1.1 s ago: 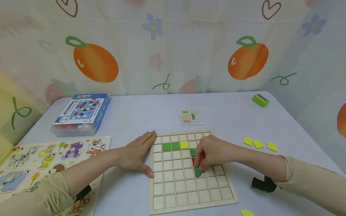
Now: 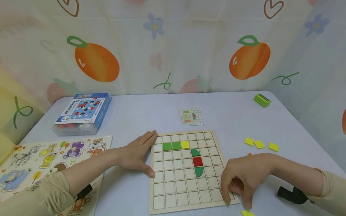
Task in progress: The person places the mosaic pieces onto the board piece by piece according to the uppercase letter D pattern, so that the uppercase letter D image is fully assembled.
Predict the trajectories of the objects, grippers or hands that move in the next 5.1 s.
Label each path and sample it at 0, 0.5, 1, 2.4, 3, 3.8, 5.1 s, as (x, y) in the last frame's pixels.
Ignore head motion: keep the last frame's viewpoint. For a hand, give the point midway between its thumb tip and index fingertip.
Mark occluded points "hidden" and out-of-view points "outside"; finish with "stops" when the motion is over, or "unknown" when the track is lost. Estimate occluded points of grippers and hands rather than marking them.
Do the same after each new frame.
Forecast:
yellow quarter-circle tile: (247, 214) (247, 214) (245, 213) (238, 210) (208, 190) (190, 185) (191, 184)
right hand: (233, 206) (239, 214) (237, 215) (234, 213) (205, 191) (187, 182) (188, 164)

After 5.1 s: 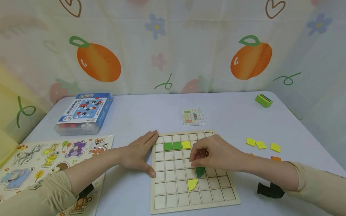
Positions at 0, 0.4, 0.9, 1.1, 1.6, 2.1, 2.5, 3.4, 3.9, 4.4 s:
orange square tile: (251, 154) (251, 154) (251, 154) (251, 154) (253, 159) (250, 160) (240, 154) (182, 166) (181, 181) (182, 185)
right hand: (189, 164) (211, 133) (243, 145) (248, 153) (248, 158) (247, 160) (238, 154) (178, 166) (177, 178) (176, 182)

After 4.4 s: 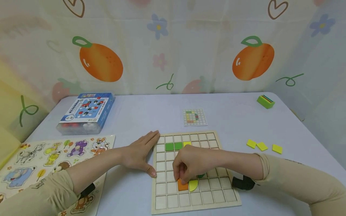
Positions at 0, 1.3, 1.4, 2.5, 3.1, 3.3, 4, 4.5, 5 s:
orange square tile: (279, 162) (279, 162) (279, 162) (279, 162) (278, 162) (276, 162) (240, 156) (195, 165) (172, 173)
right hand: (177, 182) (192, 157) (202, 151) (272, 158) (273, 162) (270, 161) (237, 157) (191, 167) (167, 172)

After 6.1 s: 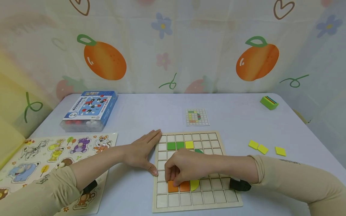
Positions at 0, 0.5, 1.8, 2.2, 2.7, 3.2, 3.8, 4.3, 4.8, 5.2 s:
yellow square tile: (254, 145) (254, 145) (254, 145) (254, 145) (254, 145) (253, 144) (249, 139) (222, 139) (194, 153) (179, 158)
right hand: (169, 184) (169, 185) (226, 129) (245, 139) (250, 145) (249, 144) (247, 138) (218, 140) (188, 151) (174, 156)

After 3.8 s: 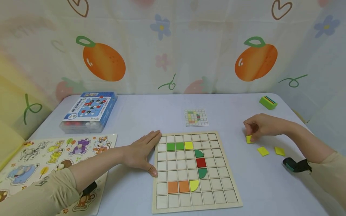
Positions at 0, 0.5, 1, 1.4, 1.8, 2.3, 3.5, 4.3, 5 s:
yellow square tile: (249, 139) (222, 139) (193, 153) (179, 159) (172, 167) (172, 173) stops
right hand: (247, 138) (217, 140) (188, 152) (173, 157) (168, 164) (168, 171) (168, 173) (188, 142) (236, 139)

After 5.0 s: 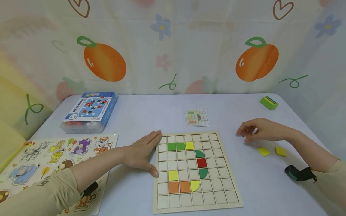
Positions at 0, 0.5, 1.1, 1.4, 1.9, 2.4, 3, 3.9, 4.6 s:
yellow square tile: (264, 152) (264, 152) (263, 151) (262, 147) (242, 142) (208, 147) (184, 153) (172, 164) (172, 166)
right hand: (237, 139) (259, 149) (260, 151) (258, 147) (239, 141) (204, 146) (179, 150) (169, 161) (169, 163)

